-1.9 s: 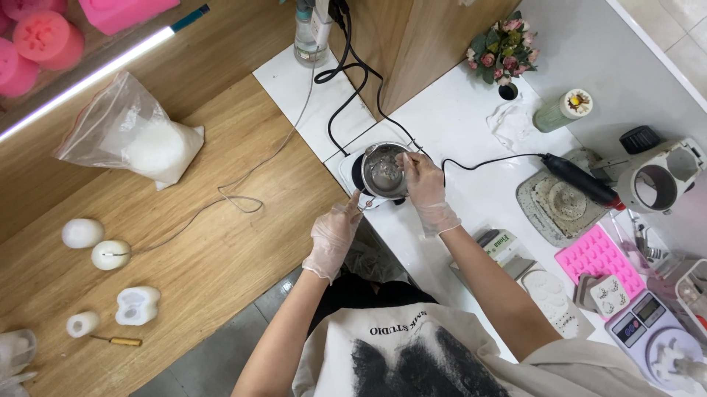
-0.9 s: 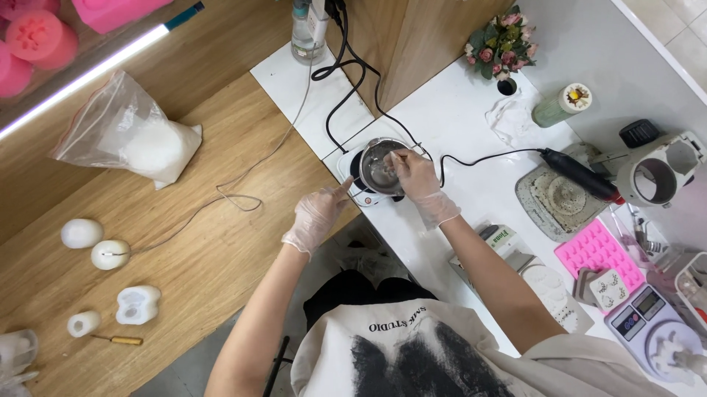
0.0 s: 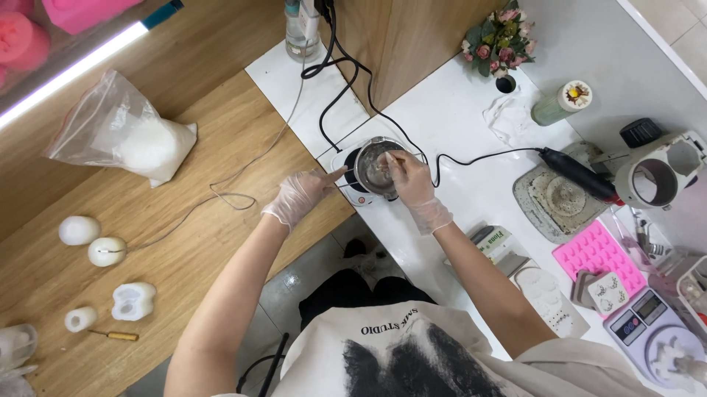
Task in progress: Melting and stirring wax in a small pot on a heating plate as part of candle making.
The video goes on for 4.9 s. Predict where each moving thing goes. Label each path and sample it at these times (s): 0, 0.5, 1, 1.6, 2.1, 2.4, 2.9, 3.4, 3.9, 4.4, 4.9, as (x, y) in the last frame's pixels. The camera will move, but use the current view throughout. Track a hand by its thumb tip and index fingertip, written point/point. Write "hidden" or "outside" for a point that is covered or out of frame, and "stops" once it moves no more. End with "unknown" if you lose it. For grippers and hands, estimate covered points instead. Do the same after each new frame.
left hand: (331, 191)/(344, 166) (330, 185)/(346, 161) (318, 166)/(350, 153) (330, 162)/(344, 152) (323, 158)/(345, 147) (332, 158)/(342, 147) (319, 156)/(345, 146) (320, 155)/(348, 146) (323, 149)/(352, 142) (324, 146)/(357, 143) (334, 142)/(363, 142)
right hand: (388, 157)/(386, 154) (388, 160)/(385, 158) (391, 163)/(387, 162) (392, 167)/(389, 168) (395, 163)/(389, 169) (400, 161)/(391, 168) (394, 164)/(387, 173) (395, 161)/(388, 169) (400, 161)/(391, 167) (400, 164)/(392, 172) (400, 168)/(392, 173)

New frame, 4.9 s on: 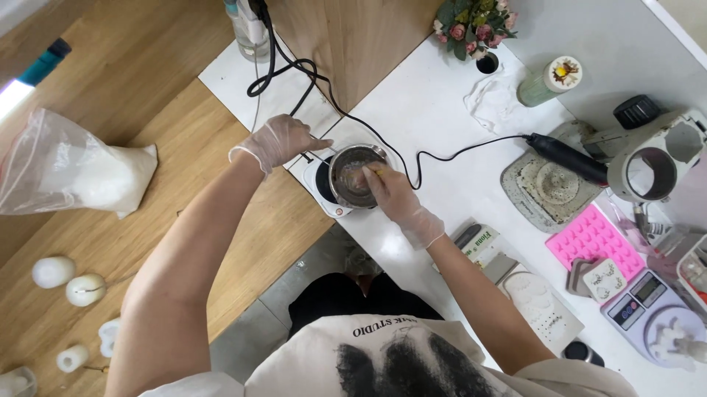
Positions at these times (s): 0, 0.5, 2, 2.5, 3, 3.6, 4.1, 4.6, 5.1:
small steel melting pot with wire handle: (358, 176) (360, 177) (357, 178) (353, 176) (357, 167) (353, 172) (342, 180) (351, 180) (349, 176)
thin metal stirring tool with wooden handle: (369, 170) (367, 171) (361, 175) (361, 175) (385, 164) (353, 179) (354, 182) (351, 183) (350, 177)
left hand: (296, 146)/(328, 142) (311, 149)/(327, 142) (321, 150)/(327, 139) (298, 149)/(327, 142) (333, 225)/(326, 205) (353, 227)/(356, 238) (361, 223)/(366, 226) (371, 212)/(376, 230) (372, 208)/(383, 228)
right hand: (367, 171)/(361, 176) (366, 172)/(363, 178) (362, 178)/(362, 177) (360, 179)/(361, 177) (396, 166)/(392, 160) (364, 194)/(353, 180) (363, 187)/(354, 176) (363, 190)/(351, 179) (360, 186)/(350, 174)

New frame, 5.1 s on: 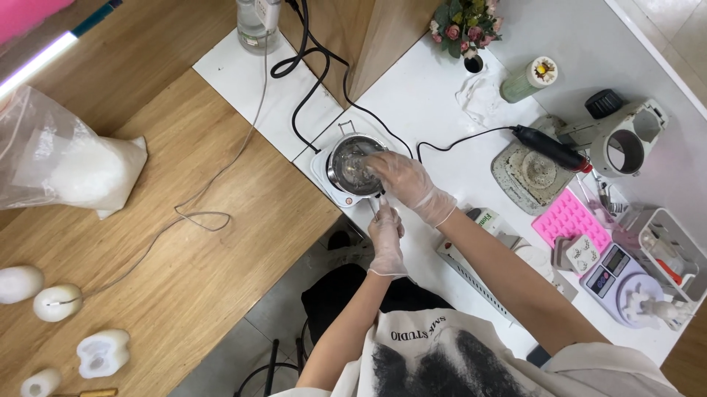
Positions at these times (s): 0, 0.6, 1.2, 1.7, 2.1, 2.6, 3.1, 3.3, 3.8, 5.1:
thin metal stirring tool with wooden handle: (366, 162) (364, 168) (363, 164) (365, 160) (362, 166) (364, 163) (365, 166) (367, 164) (369, 167) (374, 173)
left hand: (381, 196)/(393, 215) (386, 195)/(397, 208) (386, 196)/(396, 198) (388, 197)/(399, 200) (385, 196)/(397, 200) (387, 196)/(397, 205) (391, 195)/(397, 196) (397, 195)/(401, 197) stops
right hand: (374, 171)/(367, 159) (377, 179)/(367, 165) (371, 177)/(365, 167) (372, 170)/(367, 160) (372, 180)/(361, 168) (370, 176)/(365, 164) (377, 185)/(368, 174) (379, 181)/(369, 169) (382, 183)/(373, 173) (381, 179)/(379, 171)

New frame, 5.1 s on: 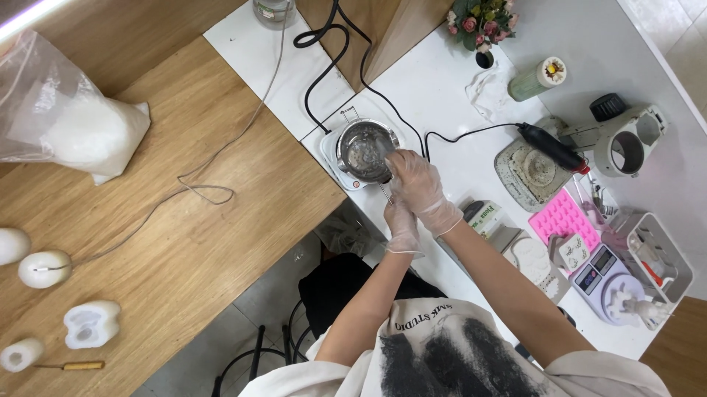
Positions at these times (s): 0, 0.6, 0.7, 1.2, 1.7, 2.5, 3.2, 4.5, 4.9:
thin metal stirring tool with wooden handle: (386, 158) (389, 147) (383, 153) (396, 133) (391, 139) (388, 126) (388, 127) (389, 129) (398, 139)
left hand: (400, 189)/(402, 183) (396, 183)/(409, 195) (400, 186)/(410, 191) (399, 178)/(409, 195) (399, 178)/(411, 195) (398, 178)/(410, 196) (397, 177)/(407, 195) stops
right hand: (391, 164)/(391, 156) (395, 155)/(396, 149) (388, 160)/(390, 154) (399, 130)/(402, 131) (392, 138)/(396, 136) (391, 125)/(396, 129) (389, 123)/(397, 128) (393, 133)/(395, 126) (413, 145)/(406, 138)

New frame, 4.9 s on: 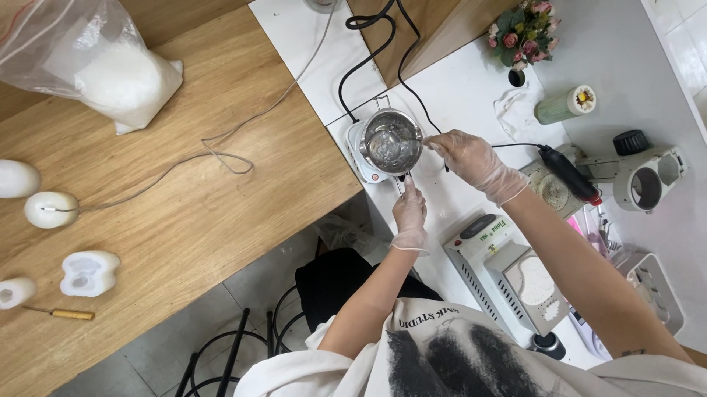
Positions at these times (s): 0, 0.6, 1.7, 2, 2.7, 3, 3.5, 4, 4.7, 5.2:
thin metal stirring tool with wooden handle: (420, 140) (398, 145) (412, 131) (415, 139) (411, 124) (414, 131) (414, 142) (409, 150) (414, 139) (413, 129)
right hand: (434, 147)/(428, 140) (416, 130)/(425, 131) (434, 140)/(431, 134) (436, 152)/(433, 146) (431, 131)/(426, 123) (433, 142)/(422, 126) (435, 158)/(431, 147) (423, 160)/(422, 156) (435, 148)/(429, 142) (431, 139)/(423, 124)

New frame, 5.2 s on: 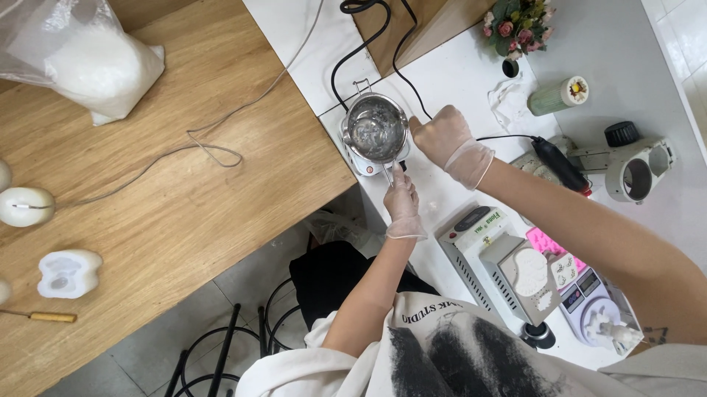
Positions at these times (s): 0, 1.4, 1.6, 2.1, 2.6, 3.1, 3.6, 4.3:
small steel melting pot with wire handle: (376, 128) (383, 129) (383, 131) (379, 130) (377, 130) (385, 137) stops
thin metal stirring tool with wooden handle: (408, 124) (408, 140) (408, 148) (406, 134) (403, 132) (402, 130) (403, 135) (402, 137)
left hand: (396, 164)/(406, 181) (402, 165)/(412, 182) (402, 165)/(413, 181) (401, 166)/(411, 179) (395, 166)/(402, 183) (378, 176)/(362, 178) (368, 186)/(358, 156) (358, 184)/(360, 152)
right hand: (426, 134)/(418, 118) (425, 151)/(425, 145) (431, 164)/(429, 163) (428, 149)/(428, 149) (413, 134)/(425, 140) (409, 129)/(406, 126) (409, 126)/(402, 136) (414, 134)/(402, 136)

